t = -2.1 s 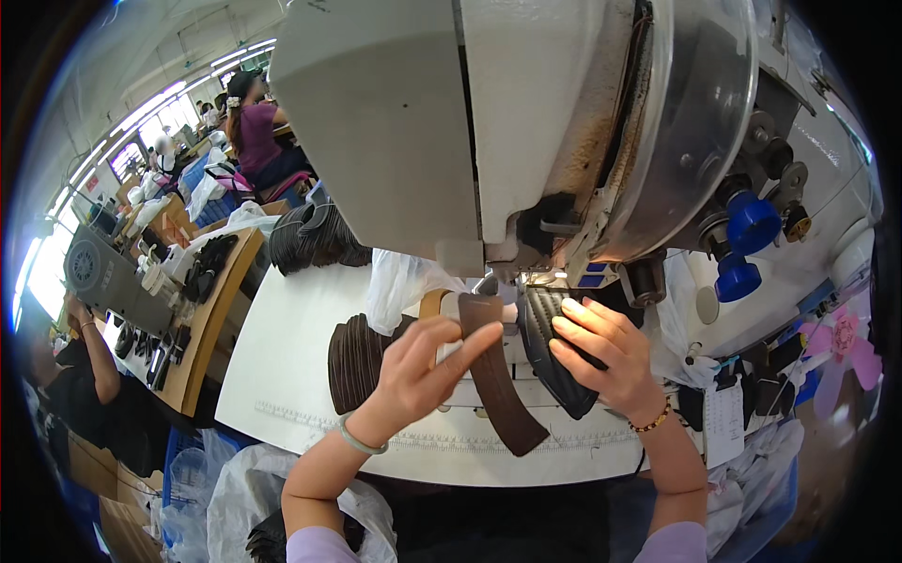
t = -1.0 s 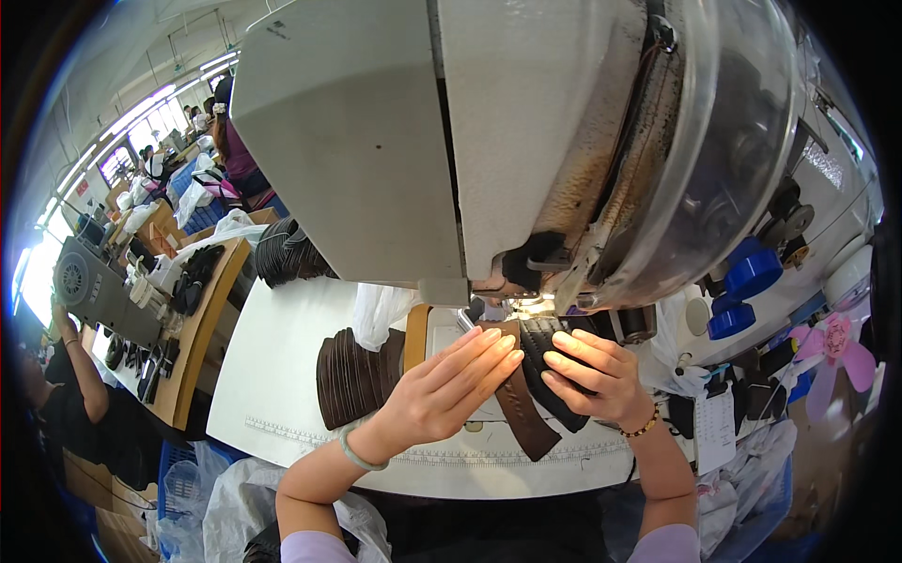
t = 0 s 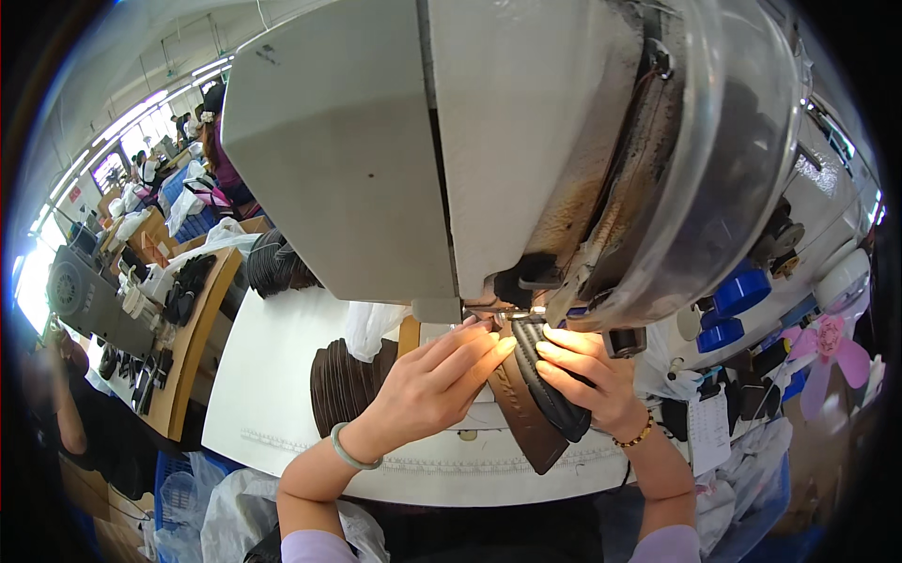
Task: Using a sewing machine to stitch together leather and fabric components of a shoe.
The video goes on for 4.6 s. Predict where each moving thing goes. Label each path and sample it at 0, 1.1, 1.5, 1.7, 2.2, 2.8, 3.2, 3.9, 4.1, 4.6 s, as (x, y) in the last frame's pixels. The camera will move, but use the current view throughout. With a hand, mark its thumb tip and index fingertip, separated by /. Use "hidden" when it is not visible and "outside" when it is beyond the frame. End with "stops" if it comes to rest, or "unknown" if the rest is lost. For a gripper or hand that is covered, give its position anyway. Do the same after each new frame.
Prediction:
brown curved leather strip: (516, 397) (485, 384) (517, 401) (516, 402) (522, 396) (520, 384) (514, 389) (518, 378) (511, 373) (509, 370)
black ribbed fabric panel: (550, 380) (534, 374) (542, 370) (542, 368) (540, 365) (532, 350) (529, 352) (530, 343) stops
left hand: (473, 374)/(505, 343) (474, 374)/(487, 348) (482, 399)/(503, 370) (478, 399)/(503, 372) (483, 402)/(506, 377) (484, 382)/(505, 355) (477, 397)/(508, 367) (476, 381)/(507, 360) (477, 379)/(509, 351) (470, 391)/(505, 365)
right hand: (546, 388)/(536, 371) (536, 392)/(536, 389) (536, 389)/(538, 388) (535, 388)/(536, 386) (547, 392)/(538, 385) (537, 384)/(531, 369) (536, 381)/(532, 373) (545, 373)/(532, 362) stops

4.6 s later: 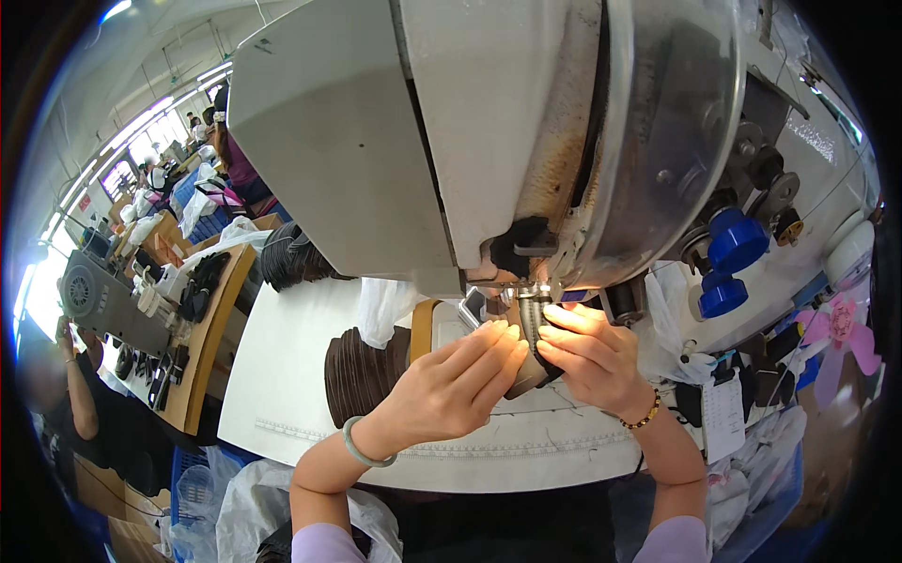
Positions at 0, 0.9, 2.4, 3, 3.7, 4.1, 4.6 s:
brown curved leather strip: (519, 352) (508, 321) (512, 319) (510, 311) hidden hidden hidden
black ribbed fabric panel: (536, 327) (538, 320) (562, 325) (561, 312) (575, 307) (602, 310) (603, 298)
left hand: (480, 374)/(515, 346) (497, 355)/(513, 329) (506, 363)/(519, 351) (496, 343)/(513, 324) (506, 334)/(509, 322) (532, 324)/(525, 308) (545, 316)/(532, 305)
right hand: (551, 353)/(540, 345) (543, 350)/(538, 342) (555, 353)/(574, 323) (561, 326)/(576, 299) (571, 302)/(574, 283) (595, 285)/(602, 278) (612, 269)/(614, 241)

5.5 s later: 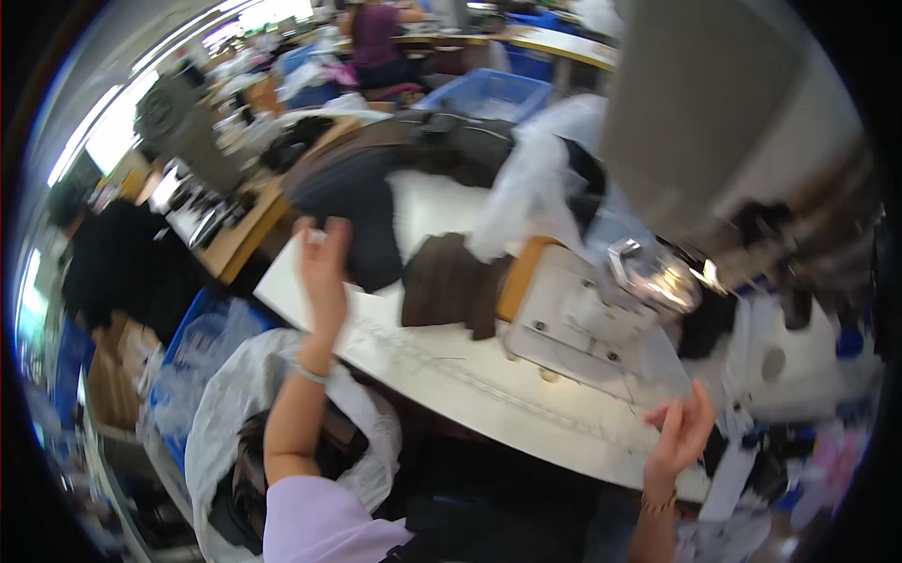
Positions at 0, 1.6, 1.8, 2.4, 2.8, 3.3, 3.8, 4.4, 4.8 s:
black ribbed fabric panel: (352, 214) (356, 240) stops
brown curved leather strip: hidden (536, 323) (600, 405) (623, 339) (587, 329) (594, 337) (614, 363) (630, 358) (630, 359)
black ribbed fabric panel: hidden (692, 375) (605, 447) (633, 350) (658, 351) (650, 352) (651, 357) stops
left hand: (345, 234)/(342, 227) (512, 329)/(524, 317) (582, 409)/(604, 408) (618, 354)/(622, 342) (592, 322)/(597, 278) (563, 313)/(619, 283) (590, 325)/(631, 306) (596, 313)/(642, 293) (595, 316)/(638, 293)
right hand: (671, 406)/(689, 379) (687, 411)/(694, 402) (643, 454)/(646, 448) (642, 367)/(642, 330) (656, 341)/(665, 323) (652, 350)/(654, 325) (648, 353)/(650, 329) (648, 350)/(662, 322) (647, 350)/(661, 325)

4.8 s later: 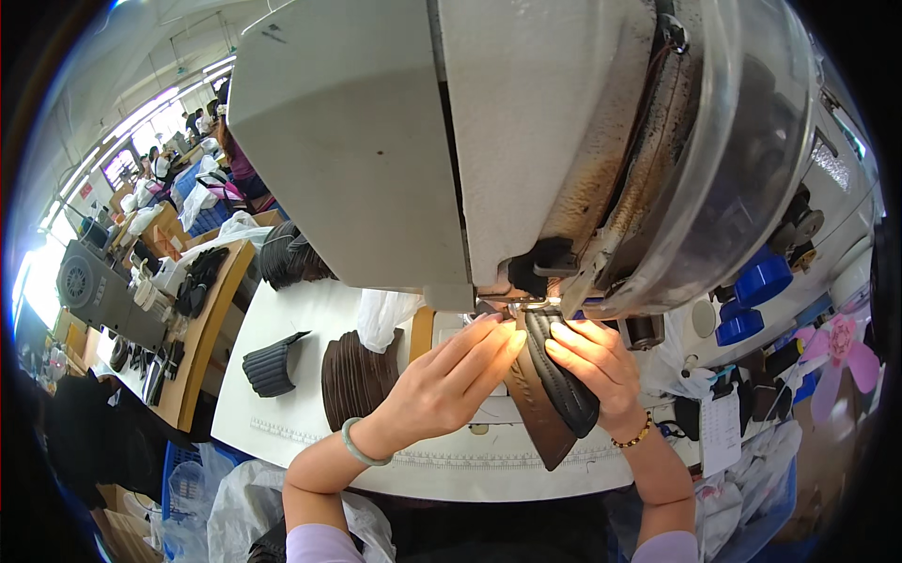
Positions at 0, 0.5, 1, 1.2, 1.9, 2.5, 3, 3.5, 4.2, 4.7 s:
brown curved leather strip: (530, 394) (531, 394) (540, 398) (536, 399) (529, 394) (535, 389) (543, 384) (495, 364) (542, 382) (540, 377)
black ribbed fabric panel: (562, 376) (563, 376) (565, 370) (563, 372) (552, 359) (553, 350) (558, 350) (547, 359) (545, 339) (547, 334)
left hand: (483, 368)/(511, 334) (483, 369)/(512, 334) (486, 361)/(515, 330) (492, 365)/(514, 333) (494, 383)/(517, 367) (497, 392)/(520, 368) (508, 394)/(524, 369) (489, 378)/(505, 340) (494, 392)/(527, 363) (493, 385)/(520, 356)
right hand: (552, 374)/(554, 348) (551, 374)/(553, 347) (550, 370)/(555, 338) (552, 370)/(554, 339) (549, 386)/(551, 381) (552, 390)/(549, 381) (558, 392)/(554, 377) (548, 380)/(544, 360) stops

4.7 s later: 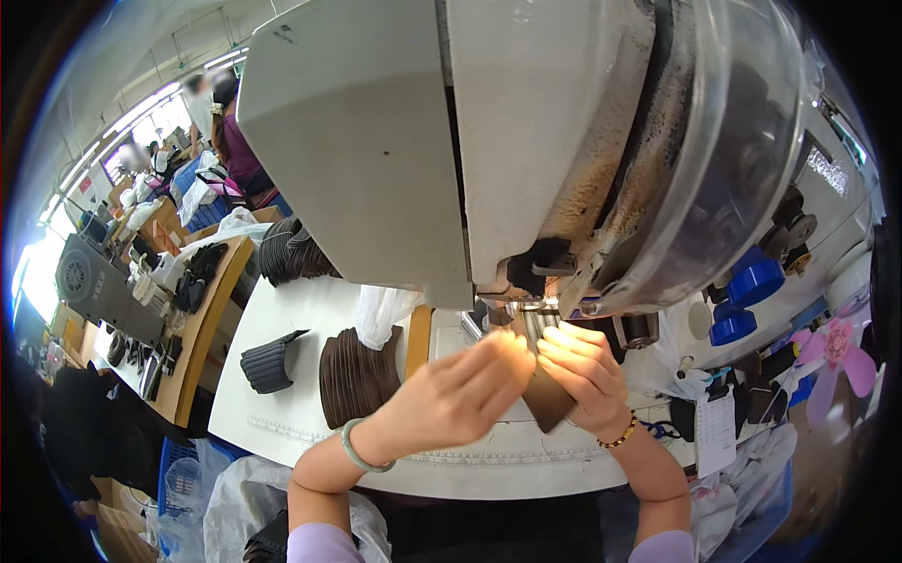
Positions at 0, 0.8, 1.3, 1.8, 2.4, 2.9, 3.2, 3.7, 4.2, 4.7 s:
brown curved leather strip: (537, 377) (520, 363) (517, 359) (516, 349) (513, 335) (505, 329) (506, 329) (508, 333) (509, 326) hidden
black ribbed fabric panel: (544, 335) (538, 336) (538, 341) (541, 337) (539, 336) (536, 330) (545, 332) (561, 336) (562, 330) (571, 320)
left hand: (491, 384)/(517, 356) (493, 369)/(513, 340) (488, 383)/(515, 352) (492, 368)/(516, 338) (505, 369)/(516, 355) (503, 369)/(512, 354) (499, 373)/(515, 360) (507, 374)/(517, 361) (497, 356)/(512, 340) (490, 341)/(498, 331)
right hand: (539, 381)/(538, 363) (549, 360)/(532, 339) (555, 360)/(538, 350) (550, 354)/(535, 337) (539, 356)/(533, 344) (533, 354)/(530, 344) (536, 361)/(551, 327) (552, 362)/(559, 325) (546, 350)/(563, 310) (563, 317)/(569, 307)

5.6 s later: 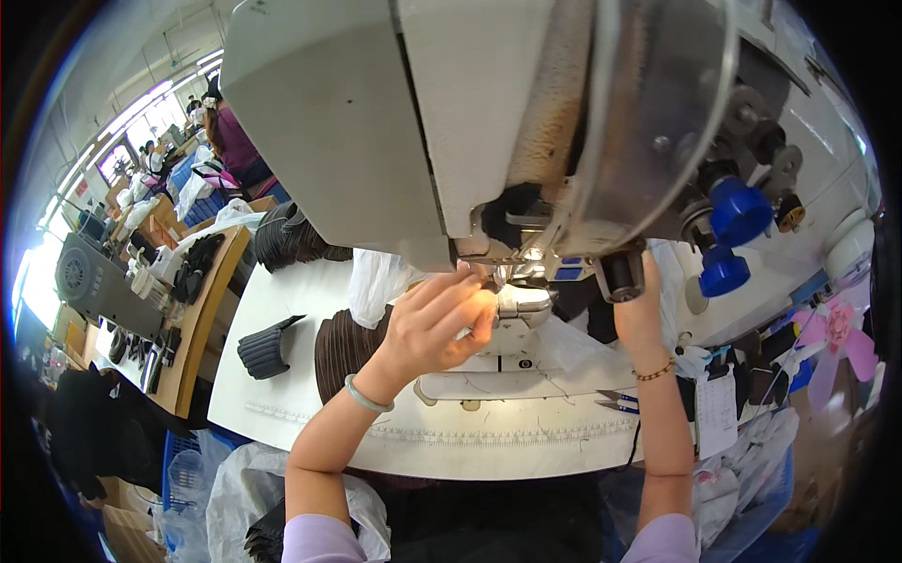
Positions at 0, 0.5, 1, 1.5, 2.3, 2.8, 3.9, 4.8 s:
brown curved leather strip: hidden (534, 380) (510, 373) (243, 289) hidden hidden hidden hidden
black ribbed fabric panel: (589, 303) (525, 427) (507, 422) (259, 332) (276, 345) stops
black ribbed fabric panel: hidden hidden hidden hidden (604, 294) (613, 286) (558, 346) (565, 351)
left hand: (485, 305)/(488, 293) (501, 417)/(500, 390) (483, 418)/(483, 401) (245, 327)/(244, 324) (319, 332)/(311, 330) (402, 342)/(391, 331) (476, 365)/(509, 341) (479, 361)/(520, 328)
right hand: (600, 267)/(602, 247) (538, 425)/(530, 402) (519, 414)/(512, 403) (599, 363)/(591, 343) (596, 283)/(610, 266) (609, 279)/(615, 258) (554, 363)/(550, 324) (557, 363)/(550, 335)

